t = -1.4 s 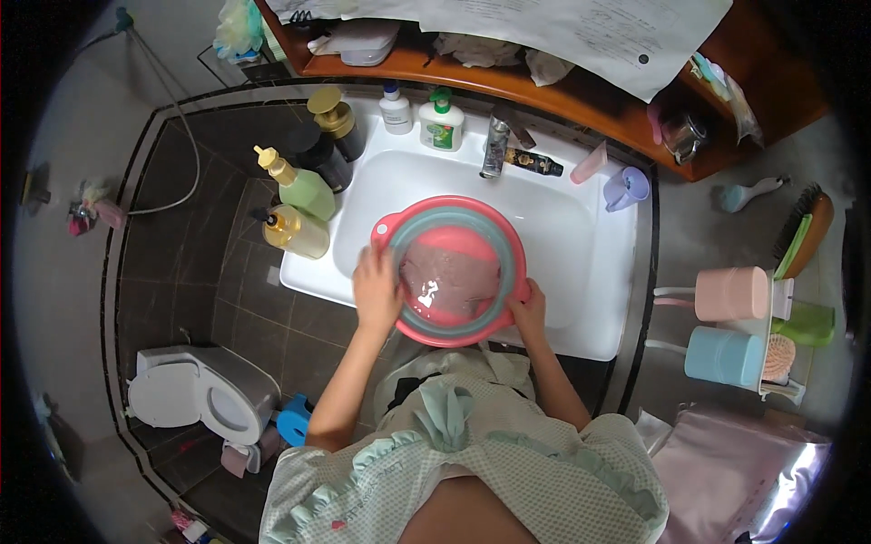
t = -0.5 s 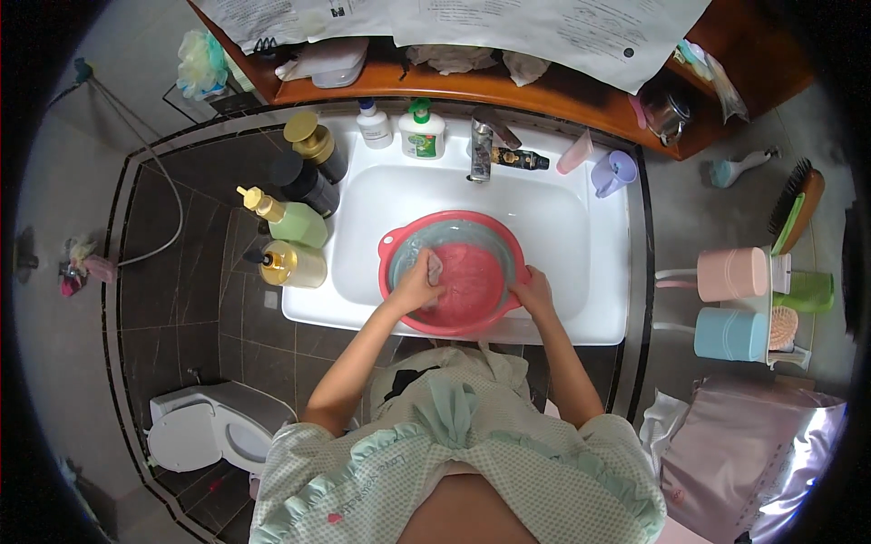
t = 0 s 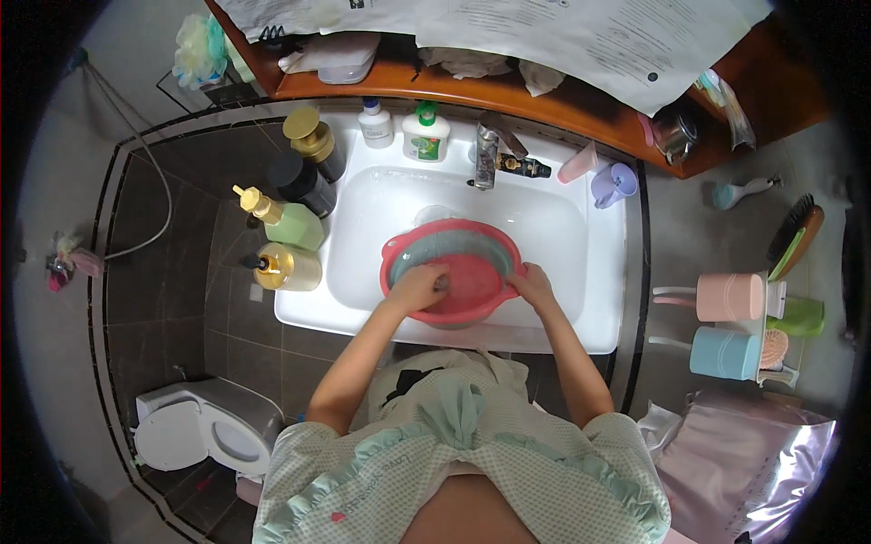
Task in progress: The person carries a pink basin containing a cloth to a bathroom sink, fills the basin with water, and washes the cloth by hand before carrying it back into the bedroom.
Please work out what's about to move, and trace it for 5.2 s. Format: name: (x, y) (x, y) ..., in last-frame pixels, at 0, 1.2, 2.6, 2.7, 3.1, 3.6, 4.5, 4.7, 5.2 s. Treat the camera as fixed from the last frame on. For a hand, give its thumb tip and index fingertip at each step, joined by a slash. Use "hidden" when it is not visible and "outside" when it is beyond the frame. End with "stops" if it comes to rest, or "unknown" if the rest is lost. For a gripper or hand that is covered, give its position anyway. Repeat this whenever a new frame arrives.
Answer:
pink and gray collapsible basin: (453, 273) (550, 233) (475, 242) (472, 244) (470, 245) (475, 244) (461, 236) (456, 238) (451, 239)
small pinkish gray cloth: (441, 283) (423, 251) (403, 225) stops
left hand: (446, 292)/(445, 279) (429, 258)/(421, 243) (434, 280)/(433, 264) (432, 279)/(430, 264) (433, 281)/(431, 268) (437, 285)/(435, 274) (428, 286)/(425, 276) (423, 286)/(420, 275) (417, 287)/(409, 263)
right hand: (505, 275)/(514, 273) (580, 247)/(587, 246) (541, 211)/(555, 187) (524, 180)/(533, 150) (510, 150)/(500, 131) (459, 240)/(462, 216) (433, 236)/(434, 209) (430, 268)/(417, 245) (444, 289)/(440, 271)

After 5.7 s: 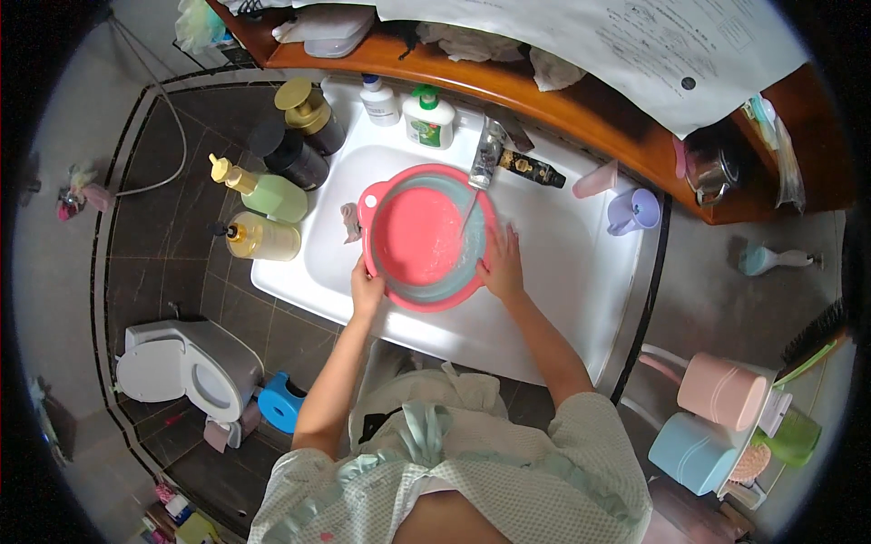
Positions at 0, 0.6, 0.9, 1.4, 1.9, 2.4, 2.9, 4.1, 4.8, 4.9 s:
pink and gray collapsible basin: (427, 237) (464, 260) (501, 258) (513, 267) (438, 261) (411, 225) (468, 234) (482, 254) (403, 206) (404, 213)
left hand: (380, 272)/(376, 246) (403, 262)/(405, 262) (465, 268)/(463, 265) (455, 262)/(448, 261) (388, 258)/(386, 247) (376, 283)/(364, 260) (414, 254)/(413, 242) (424, 256)/(418, 256) (383, 259)/(384, 266) (384, 265)/(381, 278)
right hand: (478, 259)/(478, 235) (519, 280)/(522, 272) (522, 298)/(550, 276) (550, 284)/(568, 262) (507, 263)/(496, 258) (471, 213)/(468, 202) (524, 245)/(535, 236) (534, 268)/(550, 240) (415, 217)/(401, 221) (411, 208)/(396, 211)

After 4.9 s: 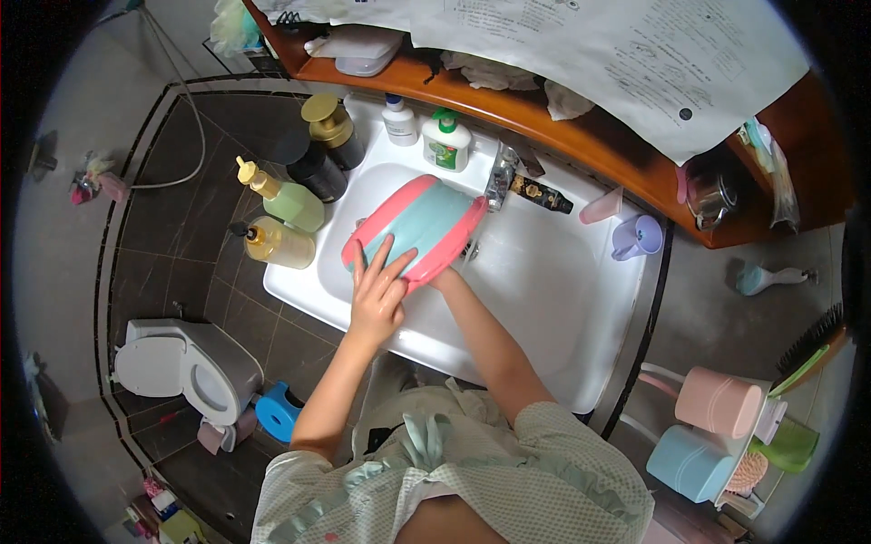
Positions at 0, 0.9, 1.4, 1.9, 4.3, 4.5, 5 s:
pink and gray collapsible basin: (415, 231) (461, 270) (466, 263) (466, 261) (575, 324) (591, 330) (596, 300)
small pinkish gray cloth: (359, 223) (359, 223) (359, 223) (359, 235) (482, 269) (494, 278) (501, 270)
left hand: (395, 279)/(391, 291) (414, 282)/(408, 277) (414, 274)/(406, 265) (389, 255)/(376, 242) (467, 254)/(470, 243) (476, 254)/(481, 250) (478, 255)/(476, 248)
right hand: (419, 229)/(404, 232) (520, 268)/(523, 270) (541, 224)/(534, 220) (543, 172)/(532, 181) (562, 383)/(562, 382) (572, 382)/(572, 381) (576, 345)/(568, 344)

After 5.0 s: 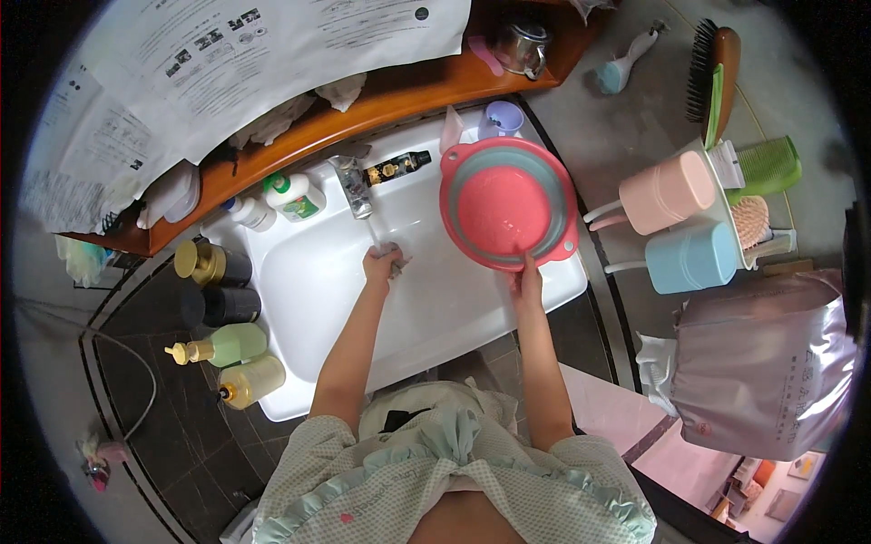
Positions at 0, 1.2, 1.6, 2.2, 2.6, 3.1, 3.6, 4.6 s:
pink and gray collapsible basin: (508, 204) (485, 224) (473, 229) (479, 231) (473, 232) (469, 233) stops
left hand: (395, 252)/(389, 248) (380, 256)/(386, 254) (372, 250)/(389, 245) (366, 245)/(378, 246) (371, 252)/(379, 247) (376, 250)/(378, 242) (372, 254)/(371, 245) (377, 252)/(382, 249)
right hand: (528, 249)/(522, 253) (519, 270)/(518, 276) (517, 277)/(514, 278) (521, 276)/(520, 280) (517, 272)/(515, 274) (511, 270)/(510, 270) stops

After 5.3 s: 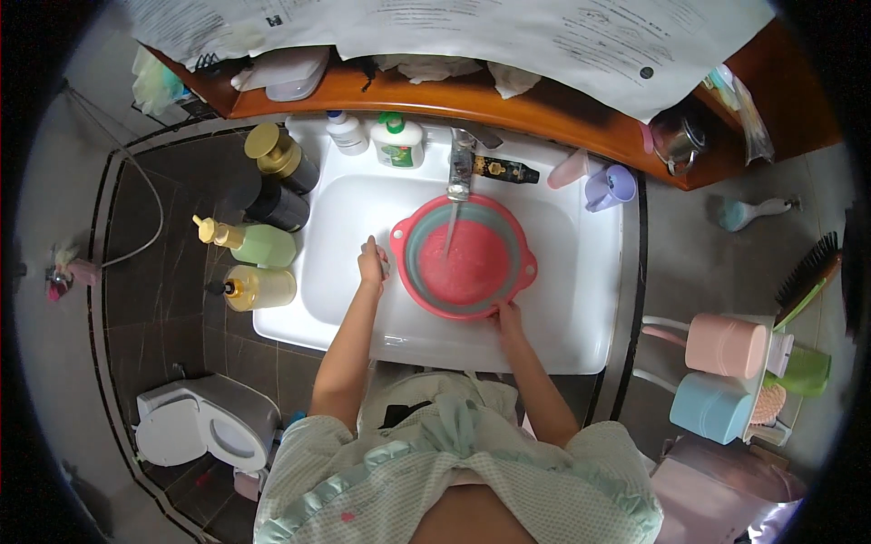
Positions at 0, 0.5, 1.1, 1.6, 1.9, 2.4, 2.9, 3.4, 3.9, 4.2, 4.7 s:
pink and gray collapsible basin: (463, 257) (447, 256) stops
small pinkish gray cloth: (382, 261) (413, 260) (436, 255) (434, 255) (446, 254) (435, 257) (442, 273) (445, 255) (441, 270) (442, 257) (442, 268)
left hand: (371, 235)/(381, 252) (407, 247)/(409, 244) (421, 246)/(429, 244) (413, 248)/(414, 246) (421, 245)/(417, 246) (426, 250)/(418, 256) (436, 249)/(447, 258) (428, 257)/(421, 238) (422, 263)/(419, 259) (426, 244)/(422, 242) (428, 248)/(434, 255)
right hand: (494, 297)/(495, 298) (478, 295)/(481, 289) (457, 252)/(454, 248) (454, 246)/(460, 244) (464, 233)/(462, 244) (450, 249)/(453, 240) (445, 249)/(439, 255) (467, 246)/(471, 232) (455, 262)/(457, 260) (453, 241)/(455, 235) (444, 250)/(446, 257)

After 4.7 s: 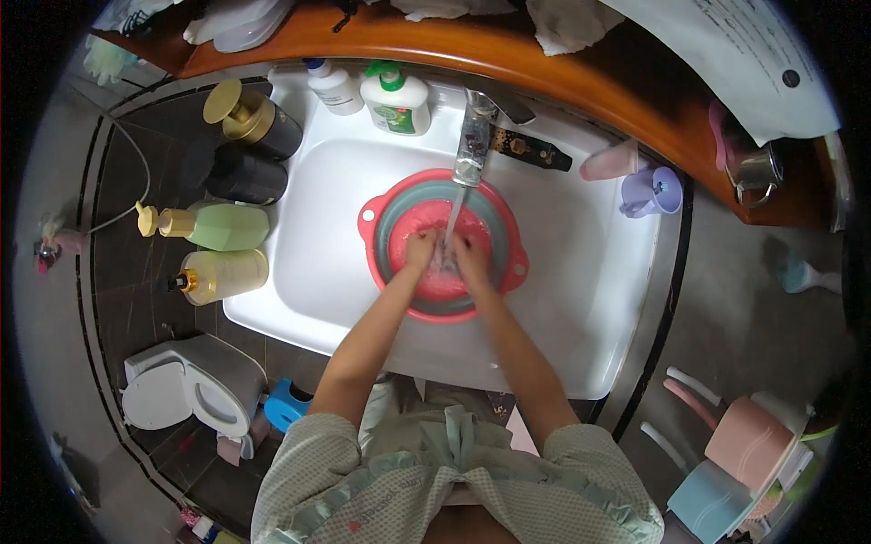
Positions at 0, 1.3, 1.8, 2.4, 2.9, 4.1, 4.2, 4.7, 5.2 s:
pink and gray collapsible basin: (442, 246) (442, 246) (442, 246) (442, 246) (442, 246) (442, 246) (442, 246) (446, 243) (462, 255)
small pinkish gray cloth: (444, 254) (448, 241) (440, 264) (441, 259) (449, 269) (444, 263) (433, 256) (366, 252) (382, 278)
left hand: (430, 228)/(437, 238) (428, 251)/(429, 238) (426, 252)/(416, 248) (435, 225)/(447, 228) (436, 274)/(432, 242) (433, 231)/(442, 243) (430, 229)/(433, 244) (392, 249)/(373, 245) (396, 278)/(389, 282)
right hand: (448, 234)/(450, 242) (465, 248)/(465, 232) (459, 257)/(462, 240) (440, 240)/(441, 234) (459, 272)/(459, 252) (473, 272)/(484, 257) (479, 273)/(492, 255) (510, 260)/(526, 249) (522, 261)/(533, 256)

